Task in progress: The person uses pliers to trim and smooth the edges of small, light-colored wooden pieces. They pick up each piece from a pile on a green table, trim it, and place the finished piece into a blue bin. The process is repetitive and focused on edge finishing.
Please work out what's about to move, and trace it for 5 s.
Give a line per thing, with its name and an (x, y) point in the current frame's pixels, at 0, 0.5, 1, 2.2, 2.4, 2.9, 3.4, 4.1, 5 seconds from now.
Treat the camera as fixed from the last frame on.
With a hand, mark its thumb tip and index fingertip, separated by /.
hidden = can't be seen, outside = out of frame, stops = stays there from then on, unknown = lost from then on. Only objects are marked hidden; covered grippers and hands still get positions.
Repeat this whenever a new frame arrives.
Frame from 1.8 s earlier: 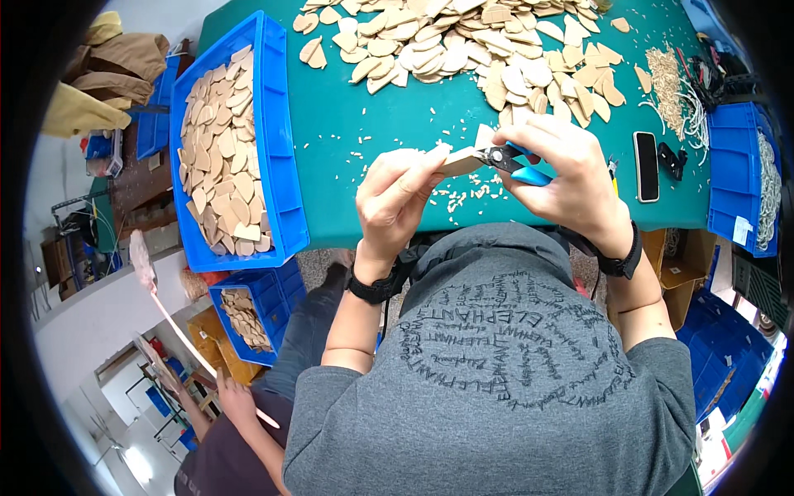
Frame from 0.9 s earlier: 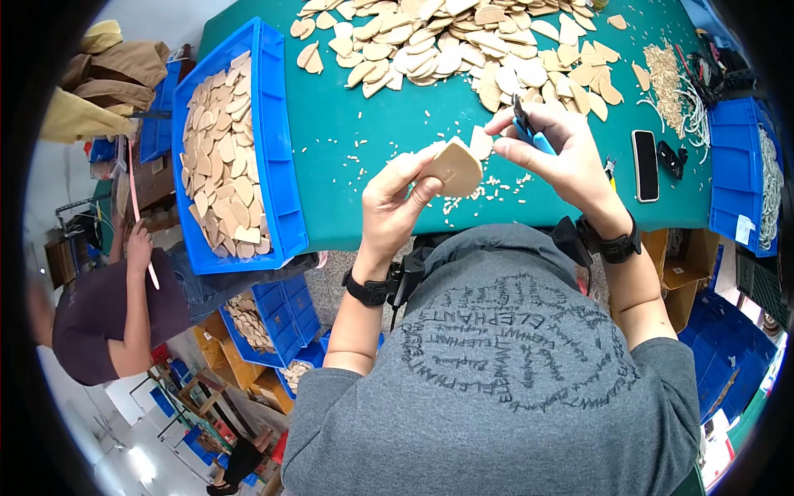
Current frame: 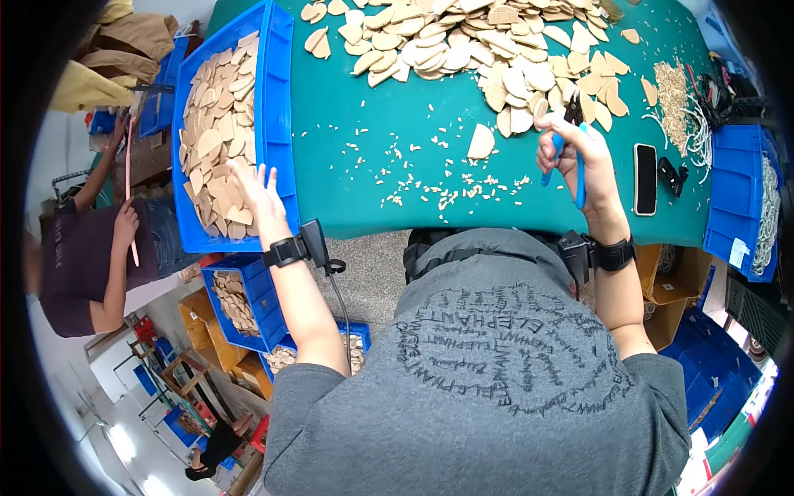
blue-handled cutting pliers: (569, 139) (574, 162) (557, 155) (519, 148) (506, 144) (562, 158) (636, 113) (633, 54) (552, 59)
half-round wooden piece: (480, 143) (493, 143) (562, 143) (481, 144) (435, 151) hidden hidden hidden hidden
bunch of flat wooden pieces: (555, 87) (555, 87) (555, 87) (555, 87) (555, 87) (555, 87) (575, 77) (573, 60) (485, 93)
left hand: (228, 166)/(238, 168) (491, 148)/(468, 139) (513, 155)/(505, 132) (470, 160)/(474, 128) (449, 162)/(453, 130) (352, 92)/(310, 87) (576, 113)/(573, 70) (621, 123)/(631, 86) (443, 77)/(423, 50)
right hand: (558, 118)/(538, 125) (557, 155)/(552, 157) (539, 163)/(540, 156) (507, 161)/(504, 148) (491, 156)/(491, 151) (546, 163)/(547, 162) (627, 114)/(635, 102) (629, 57)/(635, 40) (547, 65)/(550, 39)

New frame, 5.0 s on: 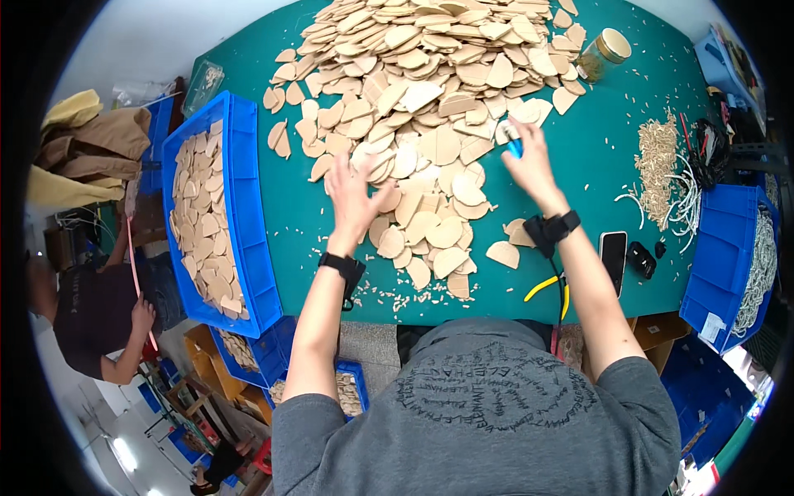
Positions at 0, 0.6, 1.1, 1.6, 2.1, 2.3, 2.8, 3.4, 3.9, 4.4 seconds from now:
blue-handled cutting pliers: (512, 144) (527, 207) (475, 228) (495, 241) (415, 311) (418, 318) (430, 319) (437, 309) (435, 318) (465, 306)
half-round wooden piece: hidden hidden (423, 260) (414, 267) (367, 317) (370, 328) (386, 326) (381, 328) (351, 332) (261, 300)
bunch of flat wooden pieces: (428, 211) (414, 219) (408, 212) (393, 219) stops
left hand: (393, 184)/(371, 156) (482, 291)/(489, 251) (421, 246)/(429, 231) (422, 272)/(420, 243) (369, 318)/(389, 299) (374, 331)/(390, 308) (390, 330)/(400, 307) (383, 328)/(395, 313) (342, 307)/(356, 335) (235, 279)/(258, 303)
right hand: (506, 152)/(511, 118) (519, 216)/(533, 178) (470, 236)/(484, 208) (473, 246)/(495, 225) (396, 318)/(397, 296) (399, 326)/(399, 300) (419, 325)/(410, 303) (422, 318)/(417, 306) (418, 324)/(416, 313) (460, 286)/(444, 292)

